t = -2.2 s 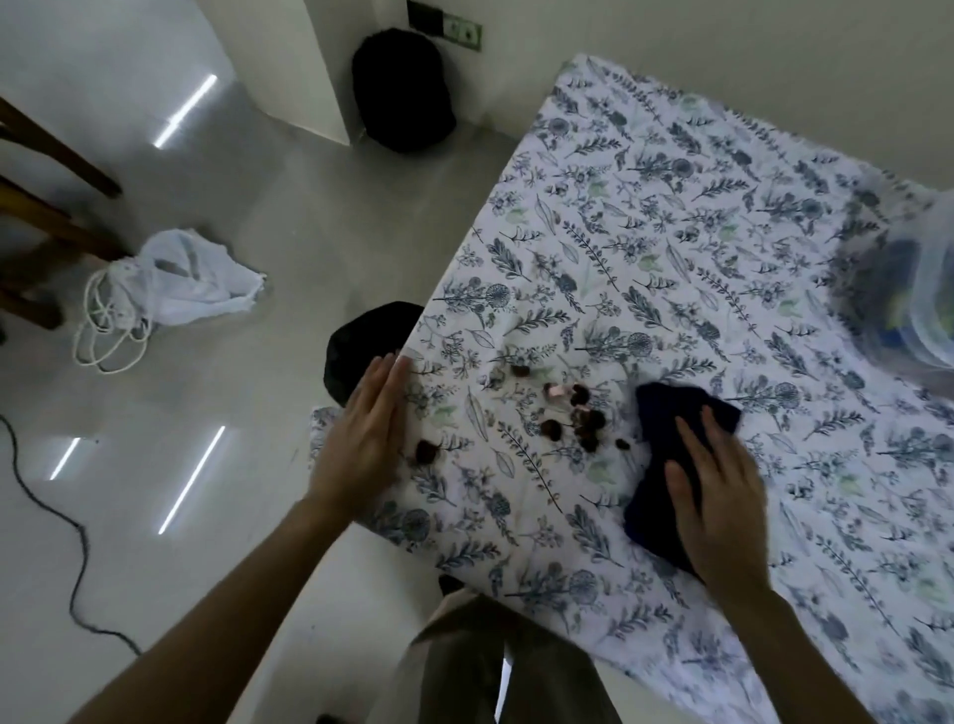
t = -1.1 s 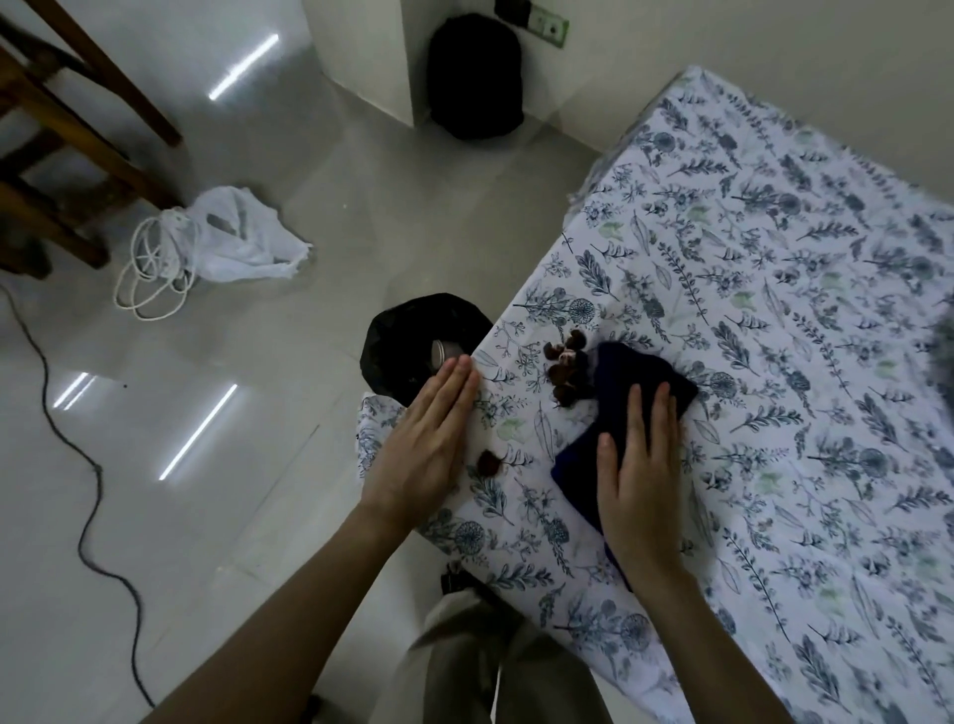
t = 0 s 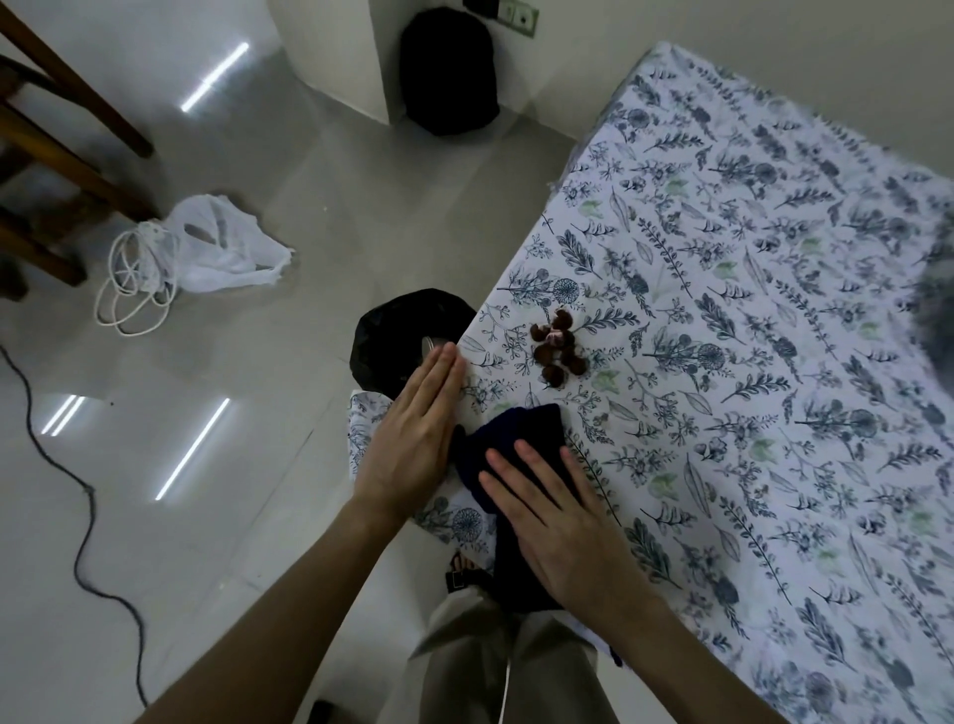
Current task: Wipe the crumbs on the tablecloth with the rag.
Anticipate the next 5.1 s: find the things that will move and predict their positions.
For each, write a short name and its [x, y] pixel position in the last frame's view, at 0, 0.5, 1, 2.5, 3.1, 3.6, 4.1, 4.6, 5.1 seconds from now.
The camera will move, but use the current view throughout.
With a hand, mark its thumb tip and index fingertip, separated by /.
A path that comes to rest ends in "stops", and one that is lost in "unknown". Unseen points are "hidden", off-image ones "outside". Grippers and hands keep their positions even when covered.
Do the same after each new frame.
dark blue rag: [519, 493] [592, 483] [474, 524] [541, 326] [605, 445] [497, 381] [583, 399] [752, 567] [947, 671]
pile of brown crumbs: [556, 348] [556, 348] [556, 348] [500, 305] hidden hidden hidden hidden hidden
single round brown crumb: [479, 444] [479, 444] [459, 426] [463, 421] [463, 421] [449, 366] hidden hidden hidden
left hand: [453, 413]/[455, 356] [447, 409]/[452, 355] [443, 408]/[449, 356] [428, 408]/[430, 353] [416, 413]/[415, 370] [407, 416]/[407, 372] [426, 417]/[418, 369] [678, 503]/[692, 455] [924, 605]/[921, 555]
right hand: [519, 526]/[492, 464] [582, 493]/[581, 438] [483, 546]/[440, 507] [517, 304]/[544, 267] [581, 450]/[611, 400] [465, 376]/[511, 343] [566, 412]/[599, 362] [710, 565]/[764, 521] [919, 674]/outside

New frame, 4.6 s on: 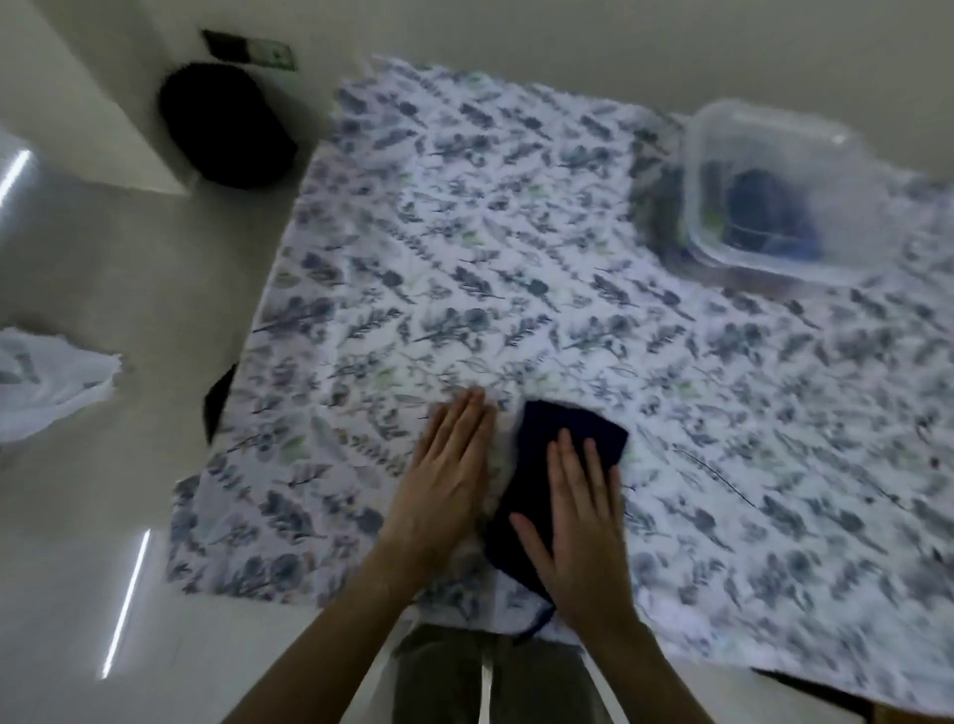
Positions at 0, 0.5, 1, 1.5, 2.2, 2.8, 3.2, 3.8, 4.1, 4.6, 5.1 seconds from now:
dark blue rag: [552, 490] [733, 501] outside outside [916, 476] outside [917, 452] outside outside [953, 592] outside
left hand: [480, 461]/[483, 412] [698, 457]/[691, 417] [810, 433]/[790, 391] [809, 437]/[788, 390] [811, 435]/[792, 392] [810, 433]/[791, 388] [810, 433]/[796, 391] [808, 435]/[796, 389] [810, 435]/[796, 390] [815, 436]/[795, 392] [806, 433]/[785, 389]
right hand: [515, 505]/[555, 445] [712, 515]/[741, 463] outside outside [888, 479]/[904, 434] outside [880, 449]/[904, 408] outside outside [928, 628]/[953, 560] outside

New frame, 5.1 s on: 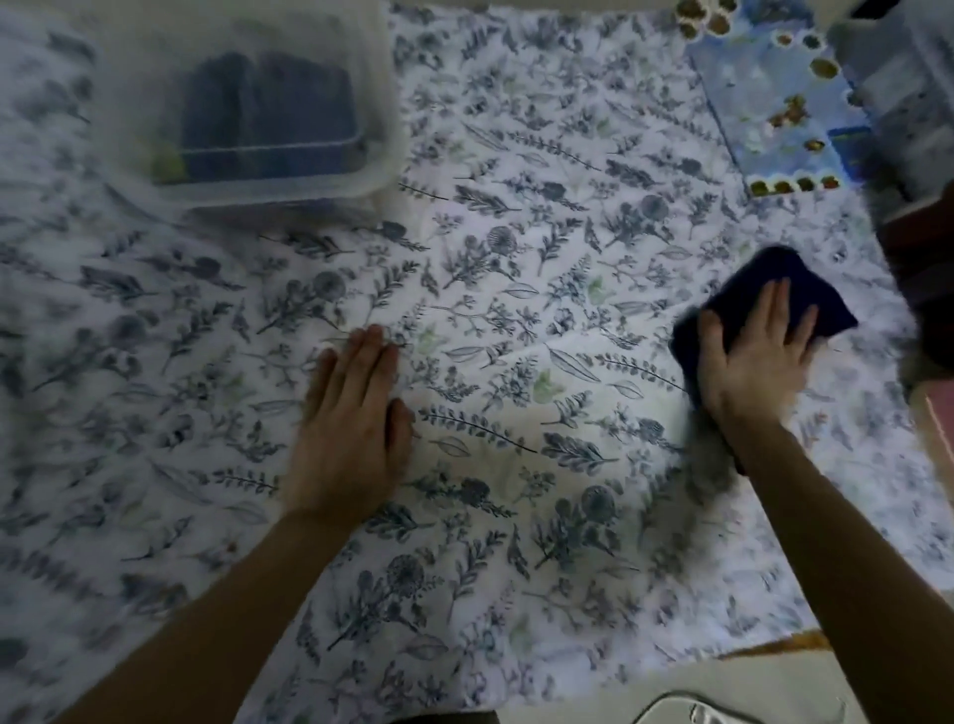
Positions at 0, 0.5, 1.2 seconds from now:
dark blue rag: [753, 328] [505, 436] [605, 292]
right hand: [698, 305]/[759, 275] [480, 488]/[489, 404] [542, 302]/[604, 261]

